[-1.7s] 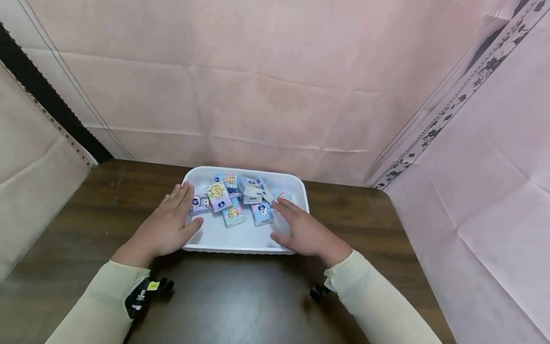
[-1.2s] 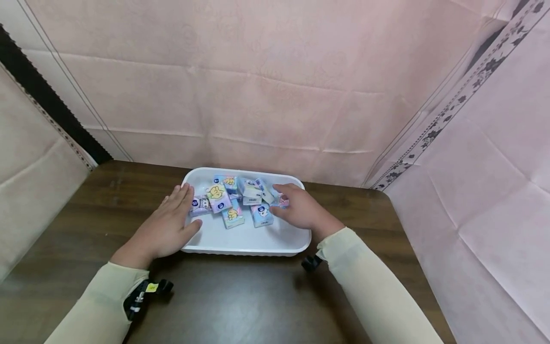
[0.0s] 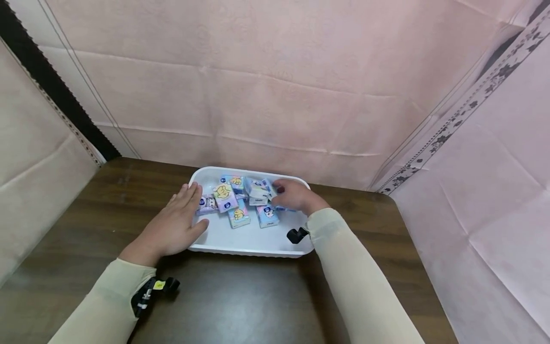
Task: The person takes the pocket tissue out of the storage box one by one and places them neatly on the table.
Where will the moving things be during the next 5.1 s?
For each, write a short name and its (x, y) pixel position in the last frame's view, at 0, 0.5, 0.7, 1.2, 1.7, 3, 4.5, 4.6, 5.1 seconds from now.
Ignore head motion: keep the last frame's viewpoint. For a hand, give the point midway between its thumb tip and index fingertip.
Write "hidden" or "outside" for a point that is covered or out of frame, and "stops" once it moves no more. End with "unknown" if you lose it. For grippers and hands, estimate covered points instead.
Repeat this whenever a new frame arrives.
blue tissue pack with yellow cartoon: (271, 191) (271, 190) (270, 190) (269, 189) (269, 189) (285, 199) (321, 209) stops
right hand: (269, 193) (268, 193) (268, 193) (267, 191) (267, 191) (281, 202) (320, 209) stops

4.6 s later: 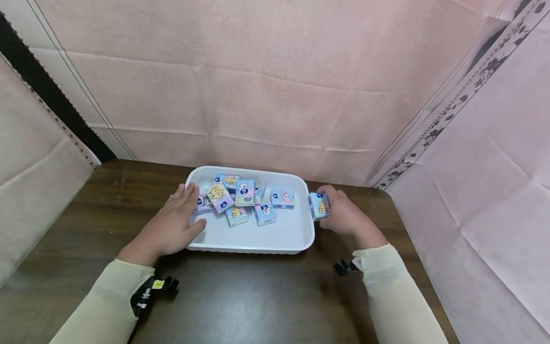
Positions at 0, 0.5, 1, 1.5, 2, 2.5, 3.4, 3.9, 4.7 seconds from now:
right hand: (318, 206) (319, 208) (317, 211) (316, 211) (315, 211) (314, 211) (316, 211) (317, 206) (300, 203)

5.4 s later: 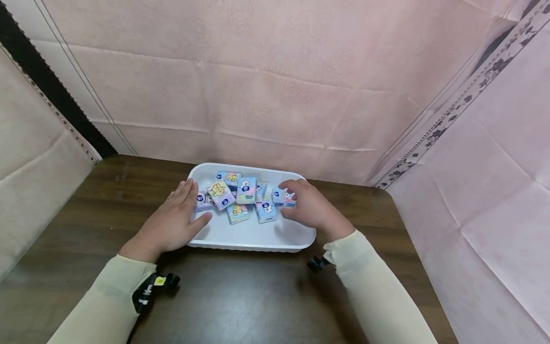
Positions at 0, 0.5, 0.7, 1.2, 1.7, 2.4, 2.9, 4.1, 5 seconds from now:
blue-pink tissue pack with white cartoon: (247, 190) (247, 190) (247, 190) (247, 190) (247, 190) (247, 191) (249, 192) (255, 196) (268, 198)
right hand: (278, 201) (268, 196) (265, 194) (255, 189) (249, 186) (248, 192) (250, 192) (257, 195) (269, 198)

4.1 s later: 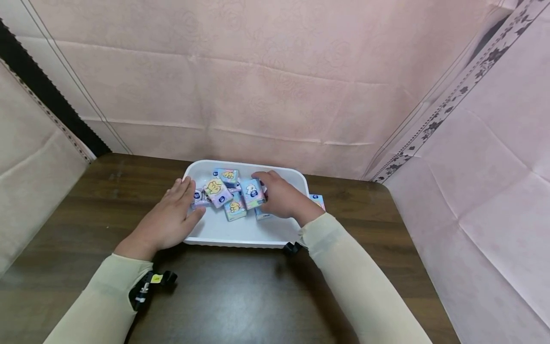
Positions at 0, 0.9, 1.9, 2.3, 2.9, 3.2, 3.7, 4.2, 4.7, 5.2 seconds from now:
blue-pink tissue pack with white cartoon: (252, 193) (264, 195) (289, 201) (301, 200) (320, 198) (328, 198) (334, 201) stops
right hand: (254, 192) (265, 195) (291, 200) (302, 199) (323, 196) (330, 196) (336, 200) stops

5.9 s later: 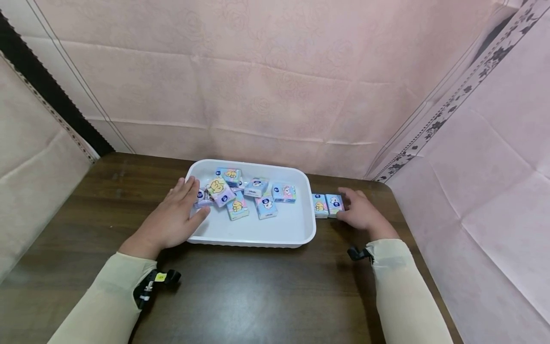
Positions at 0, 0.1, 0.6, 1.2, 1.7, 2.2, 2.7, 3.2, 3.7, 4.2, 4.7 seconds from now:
right hand: (335, 200) (336, 198) (329, 193) (315, 194) (303, 192) (292, 194) (282, 196) (274, 200) (271, 200) (267, 202) (265, 203)

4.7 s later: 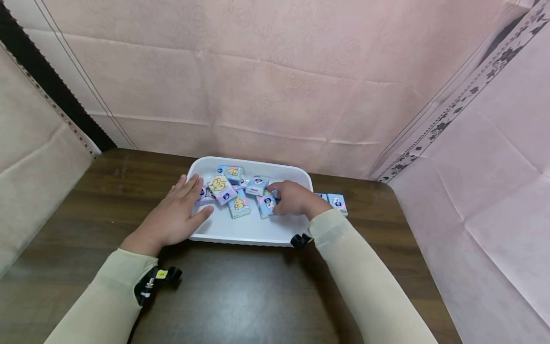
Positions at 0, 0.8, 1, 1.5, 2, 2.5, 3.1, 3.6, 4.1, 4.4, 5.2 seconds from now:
blue-pink tissue pack with white cartoon: (266, 205) (266, 206) (265, 206) (265, 208) (264, 208) (264, 210) (263, 211) (264, 211) (268, 213) (270, 214) (280, 209)
right hand: (267, 202) (267, 203) (267, 204) (266, 204) (266, 206) (266, 207) (265, 208) (265, 209) (269, 210) (271, 211) (282, 204)

